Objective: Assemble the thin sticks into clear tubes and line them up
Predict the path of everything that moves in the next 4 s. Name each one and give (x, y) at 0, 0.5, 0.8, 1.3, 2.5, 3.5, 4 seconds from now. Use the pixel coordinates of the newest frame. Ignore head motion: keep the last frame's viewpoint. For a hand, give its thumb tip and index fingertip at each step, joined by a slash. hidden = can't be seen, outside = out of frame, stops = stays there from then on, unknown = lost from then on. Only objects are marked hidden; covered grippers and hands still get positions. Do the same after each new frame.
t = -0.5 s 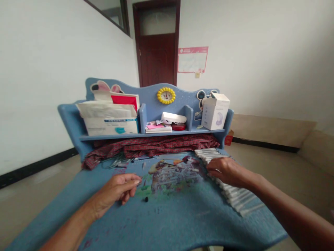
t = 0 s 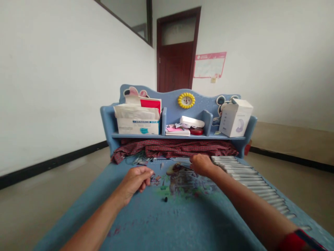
clear pen tube: (183, 164) (178, 163) (156, 175) (146, 172) (139, 170) (145, 165) (142, 166)
thin dark refill stick: hidden hidden hidden hidden (162, 179) (155, 166) hidden
left hand: (155, 172)/(152, 177) (156, 174)/(153, 179) (155, 170)/(154, 171) (148, 166)/(146, 170) (143, 165)/(143, 170) (143, 161)/(145, 167) (143, 161)/(144, 166)
right hand: (193, 165)/(193, 165) (188, 166)/(185, 164) (163, 178)/(162, 179) unknown

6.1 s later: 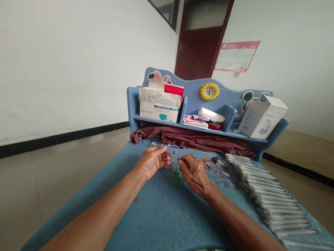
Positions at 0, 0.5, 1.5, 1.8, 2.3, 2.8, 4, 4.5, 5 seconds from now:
clear pen tube: (167, 153) (165, 153) (161, 155) (159, 153) (156, 149) (144, 143) (157, 147) stops
small black cap: (179, 160) (177, 161) (175, 166) (175, 177) (174, 174) stops
left hand: (167, 148)/(168, 151) (167, 149)/(167, 153) (165, 149)/(164, 155) (161, 148)/(160, 153) (156, 144)/(155, 149) (142, 137)/(142, 141) (161, 145)/(161, 149) stops
right hand: (181, 161)/(180, 166) (180, 165)/(180, 169) (179, 169)/(176, 172) (177, 180)/(176, 181) (184, 150)/(183, 151) (184, 149)/(182, 148) (174, 160)/(173, 161) (175, 160)/(173, 157) (175, 162)/(176, 165)

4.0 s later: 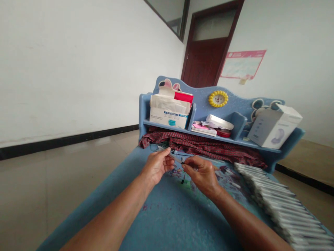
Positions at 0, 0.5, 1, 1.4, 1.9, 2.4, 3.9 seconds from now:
clear pen tube: (168, 152) (169, 152) (169, 153) (172, 153) (172, 154) (173, 154) (175, 152)
right hand: (185, 167)/(184, 168) (186, 167)/(184, 164) (186, 169)/(187, 172) (186, 167)/(185, 178) (185, 168)/(185, 177) (186, 165)/(185, 176) (189, 162)/(187, 173)

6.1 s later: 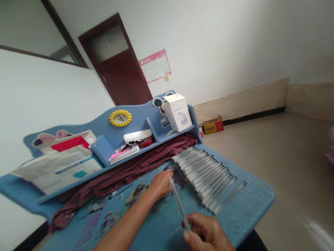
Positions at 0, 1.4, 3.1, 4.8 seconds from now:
clear pen tube: (179, 202) (164, 221) hidden hidden
left hand: (174, 184)/(172, 184) (152, 197)/(151, 201) (131, 185)/(136, 189) (113, 194)/(116, 196)
right hand: (185, 237)/(182, 239) (174, 244)/outside unknown

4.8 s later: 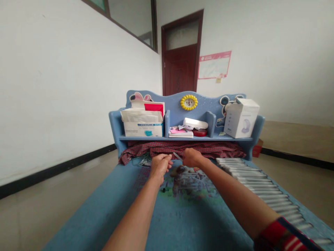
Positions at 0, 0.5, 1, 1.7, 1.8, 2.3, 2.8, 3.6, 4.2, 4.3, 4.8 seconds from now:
clear pen tube: (177, 156) (158, 153) (148, 157) (154, 157) (155, 157) (162, 157) (161, 152) (159, 153) (162, 153) (163, 153) (173, 155)
thin dark refill stick: hidden hidden (167, 163) (178, 170) (178, 168) (173, 160) hidden hidden hidden hidden hidden
left hand: (172, 155)/(172, 158) (160, 152)/(160, 153) (147, 155)/(148, 155) (155, 154)/(156, 155) (156, 154)/(157, 155) (164, 154)/(163, 155) (158, 152)/(157, 152) (158, 151)/(157, 152) (160, 152)/(159, 153) (162, 151)/(161, 153) (172, 153)/(172, 155)
right hand: (185, 162)/(184, 161) (166, 154)/(167, 158) (172, 167)/(173, 162) (191, 174)/(189, 177) (191, 173)/(189, 177) (181, 164)/(180, 162) (197, 158)/(197, 158) (177, 188)/(174, 185) (174, 190)/(171, 189) (175, 183)/(174, 181) (184, 169)/(187, 169)

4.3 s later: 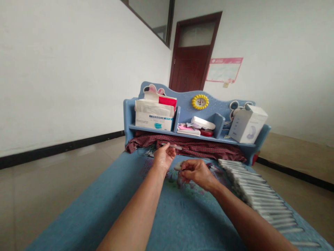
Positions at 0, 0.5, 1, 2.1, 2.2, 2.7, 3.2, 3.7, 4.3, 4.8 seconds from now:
clear pen tube: (172, 146) (181, 149) (183, 149) (185, 149) (185, 149) (185, 152) (186, 152) stops
left hand: (170, 144)/(170, 145) (181, 147)/(181, 148) (184, 148)/(183, 150) (188, 148)/(186, 150) (188, 149)/(186, 150) (186, 148)/(185, 149) (187, 149)/(186, 151) (188, 149)/(186, 150) stops
right hand: (183, 174)/(182, 172) (193, 162)/(195, 163) (195, 163)/(196, 165) (196, 165)/(196, 166) (196, 164)/(196, 164) (194, 164)/(195, 165) (196, 162)/(193, 171) stops

